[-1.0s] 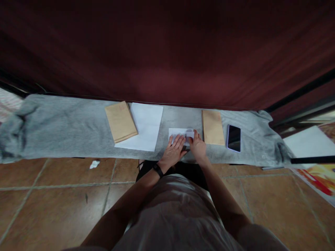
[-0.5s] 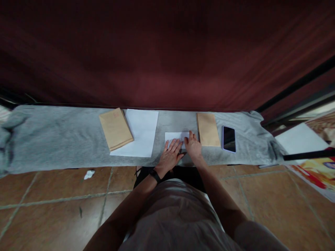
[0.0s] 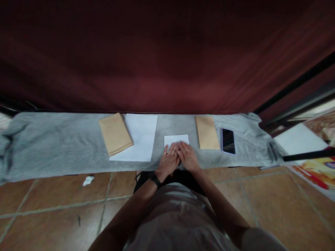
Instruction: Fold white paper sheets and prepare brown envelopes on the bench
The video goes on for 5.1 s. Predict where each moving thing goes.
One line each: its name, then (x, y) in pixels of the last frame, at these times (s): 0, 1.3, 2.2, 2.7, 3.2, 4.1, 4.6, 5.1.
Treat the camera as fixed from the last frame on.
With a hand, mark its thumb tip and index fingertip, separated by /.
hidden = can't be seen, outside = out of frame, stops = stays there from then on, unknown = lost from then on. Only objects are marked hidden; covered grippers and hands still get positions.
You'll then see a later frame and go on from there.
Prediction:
left hand: (179, 157)/(180, 147) (172, 161)/(171, 150) (170, 150)/(169, 140) (175, 149)/(175, 139) (169, 146)/(167, 137) (170, 143)/(167, 144) (169, 139)/(168, 138) (166, 148)/(160, 136)
right hand: (179, 153)/(178, 144) (183, 161)/(183, 151) (181, 150)/(183, 141) (177, 145)/(176, 138) (181, 144)/(184, 137) (182, 145)/(185, 137) (184, 148)/(181, 137) (189, 149)/(188, 145)

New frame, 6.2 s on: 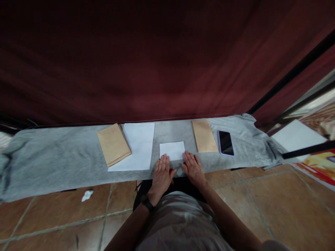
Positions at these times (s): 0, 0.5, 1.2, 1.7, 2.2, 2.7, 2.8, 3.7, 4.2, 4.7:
left hand: (174, 170)/(170, 157) (191, 163)/(189, 153) (174, 157)/(170, 147) (171, 158)/(167, 148) (187, 153)/(186, 145) (175, 153)/(174, 145) (175, 153)/(173, 145) (171, 153)/(166, 145) (185, 152)/(184, 145) (184, 149)/(183, 142)
right hand: (183, 165)/(183, 155) (185, 167)/(183, 156) (183, 165)/(184, 155) (180, 159)/(180, 151) (181, 162)/(181, 153) (180, 154)/(179, 149) (178, 152)/(177, 146) (183, 162)/(181, 154) (184, 166)/(181, 159) (185, 168)/(182, 160)

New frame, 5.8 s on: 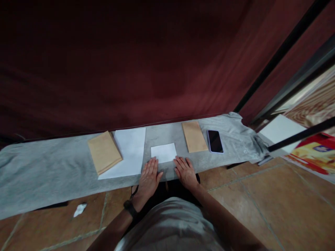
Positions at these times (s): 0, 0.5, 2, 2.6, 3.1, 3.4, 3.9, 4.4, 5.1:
left hand: (162, 173)/(159, 161) (175, 159)/(175, 152) (169, 169)/(168, 157) (171, 172)/(171, 160) (170, 168)/(171, 158) (175, 159)/(175, 151) (170, 152)/(168, 144) (158, 158)/(151, 150) (169, 168)/(167, 158)
right hand: (176, 169)/(173, 161) (175, 171)/(174, 161) (175, 167)/(172, 158) (172, 155)/(171, 148) (175, 170)/(172, 160) (175, 170)/(173, 161) (175, 170)/(172, 161) (175, 170)/(173, 161) (177, 157)/(176, 154)

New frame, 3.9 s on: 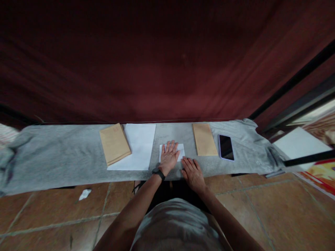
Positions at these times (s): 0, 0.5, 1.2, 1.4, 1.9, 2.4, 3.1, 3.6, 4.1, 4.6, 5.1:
left hand: (178, 152)/(177, 144) (166, 157)/(160, 147) (177, 168)/(175, 157) (177, 168)/(175, 157) (178, 161)/(179, 151) (168, 156)/(167, 161) (177, 172)/(175, 160) (187, 168)/(188, 159) (184, 157)/(182, 149) (173, 166)/(168, 154) (170, 178)/(168, 165)
right hand: (183, 171)/(181, 161) (183, 171)/(181, 161) (185, 158)/(184, 155) (185, 158)/(183, 157) (184, 156)/(181, 153) (185, 158)/(186, 151) (187, 162)/(187, 155) (182, 177)/(180, 168) (180, 176)/(179, 166) (181, 175)/(179, 165) (174, 167)/(172, 160)

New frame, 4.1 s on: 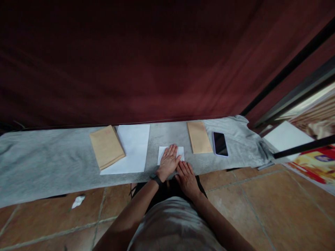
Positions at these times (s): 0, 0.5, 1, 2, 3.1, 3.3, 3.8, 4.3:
left hand: (180, 156)/(177, 148) (169, 166)/(163, 155) (166, 178)/(164, 166) (167, 179)/(164, 165) (180, 169)/(179, 158) (176, 166)/(175, 154) (173, 166)/(171, 154) (168, 165)/(169, 154)
right hand: (177, 176)/(175, 165) (177, 174)/(175, 165) (170, 167)/(168, 160) (170, 157)/(172, 147) (181, 168)/(179, 157) (180, 168)/(179, 157) (179, 168)/(180, 157) (170, 173)/(170, 162)

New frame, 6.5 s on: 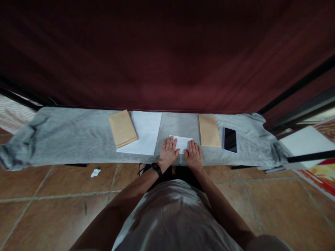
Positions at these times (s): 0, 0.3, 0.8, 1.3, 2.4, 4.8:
left hand: (179, 150)/(176, 140) (179, 150)/(176, 140) (179, 150)/(176, 140) (177, 150)/(175, 140) (178, 158)/(177, 148) unknown
right hand: (186, 151)/(190, 142) (189, 153)/(191, 144) (181, 160)/(182, 150) (186, 160)/(188, 150) (182, 161)/(183, 151) unknown

